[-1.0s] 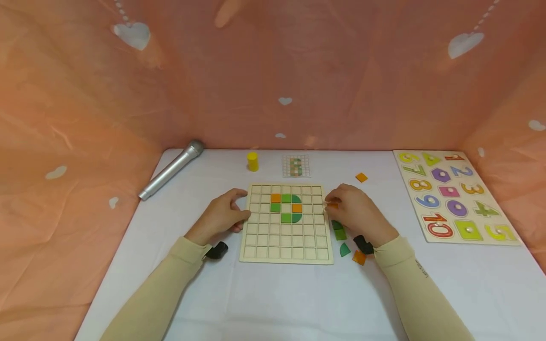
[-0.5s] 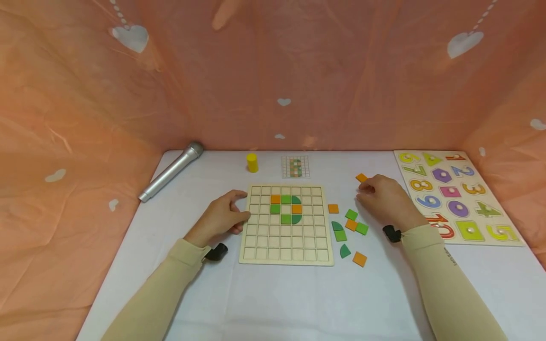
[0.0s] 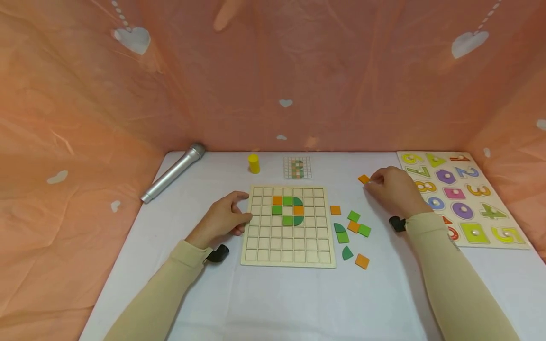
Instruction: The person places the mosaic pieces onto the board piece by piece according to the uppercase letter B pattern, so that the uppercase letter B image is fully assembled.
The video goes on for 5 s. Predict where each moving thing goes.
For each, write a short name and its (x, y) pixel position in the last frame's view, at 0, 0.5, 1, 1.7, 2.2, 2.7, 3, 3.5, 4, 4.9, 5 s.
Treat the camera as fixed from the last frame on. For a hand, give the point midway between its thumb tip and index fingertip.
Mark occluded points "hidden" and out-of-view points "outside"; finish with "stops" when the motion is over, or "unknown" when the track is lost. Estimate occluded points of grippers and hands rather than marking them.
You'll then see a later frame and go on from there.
orange square tile: (363, 179) (363, 179) (349, 186) (291, 206) (275, 219) stops
right hand: (366, 183) (363, 182) (350, 189) (286, 213) (275, 222) (275, 223) (275, 223) (274, 223) (303, 221) (360, 231) (360, 232)

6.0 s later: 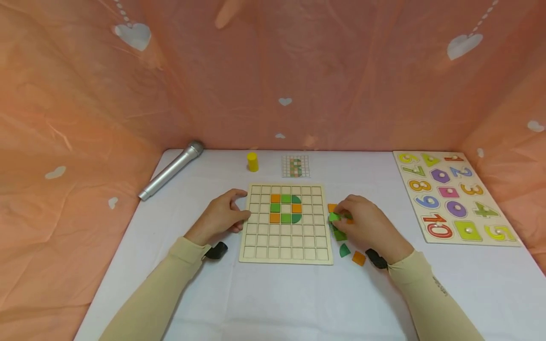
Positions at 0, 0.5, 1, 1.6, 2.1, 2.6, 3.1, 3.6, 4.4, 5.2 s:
green square tile: (334, 217) (290, 217) (275, 226) stops
orange square tile: (350, 224) (350, 224) (350, 224) (350, 224) (350, 224) (350, 224) (350, 224) (350, 224) (349, 224) (338, 221)
right hand: (332, 220) (289, 220) (272, 229) (272, 230) (271, 229) (271, 230) (287, 223) (342, 220) (348, 227) (337, 224)

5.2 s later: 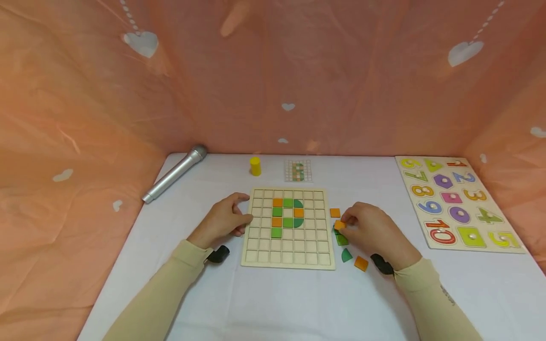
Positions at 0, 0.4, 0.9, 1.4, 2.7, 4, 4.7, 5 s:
orange square tile: (340, 225) (305, 224) (288, 231) stops
right hand: (339, 228) (305, 228) (288, 234) (287, 235) (292, 232) (352, 244) (337, 228) (337, 228)

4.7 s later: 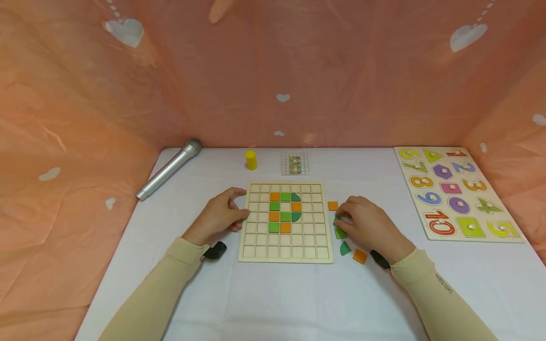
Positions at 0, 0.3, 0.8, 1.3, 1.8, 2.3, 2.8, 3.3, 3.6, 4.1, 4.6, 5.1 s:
dark green quarter-circle tile: (338, 220) (337, 219) (326, 216) (299, 224) (298, 226) stops
right hand: (335, 222) (335, 222) (324, 220) (295, 226) (293, 230) (294, 231) (306, 221) (336, 204) (334, 205) (332, 207) stops

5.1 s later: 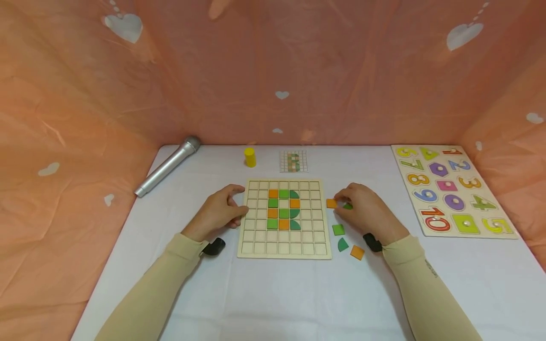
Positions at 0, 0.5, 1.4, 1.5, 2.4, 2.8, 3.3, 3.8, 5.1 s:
orange square tile: (331, 204) (331, 203) (325, 205) (316, 209) (276, 234) stops
right hand: (333, 206) (332, 206) (325, 208) (317, 213) (277, 236) (274, 237) (274, 237) (290, 228) (350, 212)

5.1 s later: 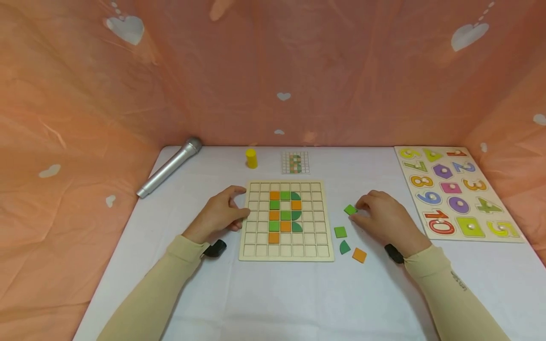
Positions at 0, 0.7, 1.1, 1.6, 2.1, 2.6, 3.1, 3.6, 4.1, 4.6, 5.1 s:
green square tile: (350, 210) (336, 212) (297, 219) (275, 243) (274, 249) stops
orange square tile: (359, 255) (359, 255) (359, 255) (359, 255) (359, 255) (359, 255) (359, 255) (359, 254) (360, 253) (360, 253) (348, 244)
right hand: (352, 214) (338, 216) (301, 225) (278, 246) (276, 251) (275, 251) (275, 251) (299, 241) (349, 249) (357, 257) (345, 249)

